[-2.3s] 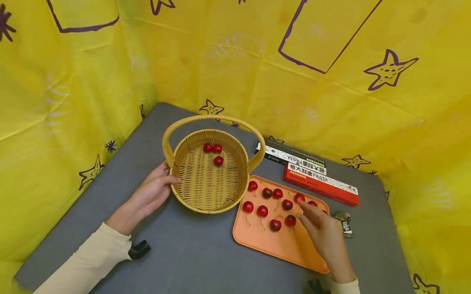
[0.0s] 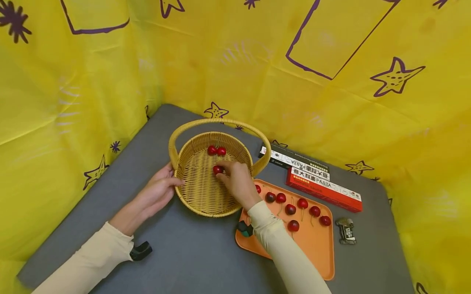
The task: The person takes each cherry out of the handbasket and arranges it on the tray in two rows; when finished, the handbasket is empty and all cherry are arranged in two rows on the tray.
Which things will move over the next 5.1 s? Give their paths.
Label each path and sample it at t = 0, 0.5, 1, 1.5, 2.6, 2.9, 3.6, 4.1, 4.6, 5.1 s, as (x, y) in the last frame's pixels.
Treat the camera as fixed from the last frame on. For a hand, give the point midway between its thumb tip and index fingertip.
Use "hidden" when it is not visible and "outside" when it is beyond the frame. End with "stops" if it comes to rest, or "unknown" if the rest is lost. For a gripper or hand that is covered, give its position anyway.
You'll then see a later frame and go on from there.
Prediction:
red cherry: (218, 170) (236, 175) (300, 201) (316, 220) (305, 234) stops
right hand: (212, 169) (233, 176) (299, 203) (315, 223) (303, 236) (302, 237) (305, 219) (237, 164) (208, 140) (208, 148)

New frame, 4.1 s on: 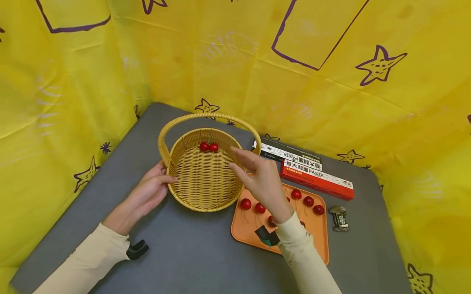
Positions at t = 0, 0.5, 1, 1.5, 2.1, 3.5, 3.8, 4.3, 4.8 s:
red cherry: (204, 146) (204, 146) (203, 147) (196, 147) (193, 150) (184, 157) (190, 155) (284, 188) (312, 217)
right hand: (228, 158) (199, 136) (200, 145) (194, 147) (192, 149) (180, 157) (189, 156) (284, 192) (313, 220)

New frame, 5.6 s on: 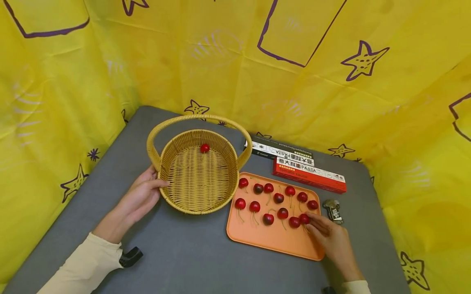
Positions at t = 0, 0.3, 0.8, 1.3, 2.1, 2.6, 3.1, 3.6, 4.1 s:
red cherry: (205, 148) (205, 148) (205, 148) (203, 148) (202, 153) (194, 146) (204, 158) (289, 182) (316, 211)
right hand: (305, 221) (310, 210) (206, 157) (198, 145) (196, 154) (188, 146) (201, 158) (289, 184) (318, 213)

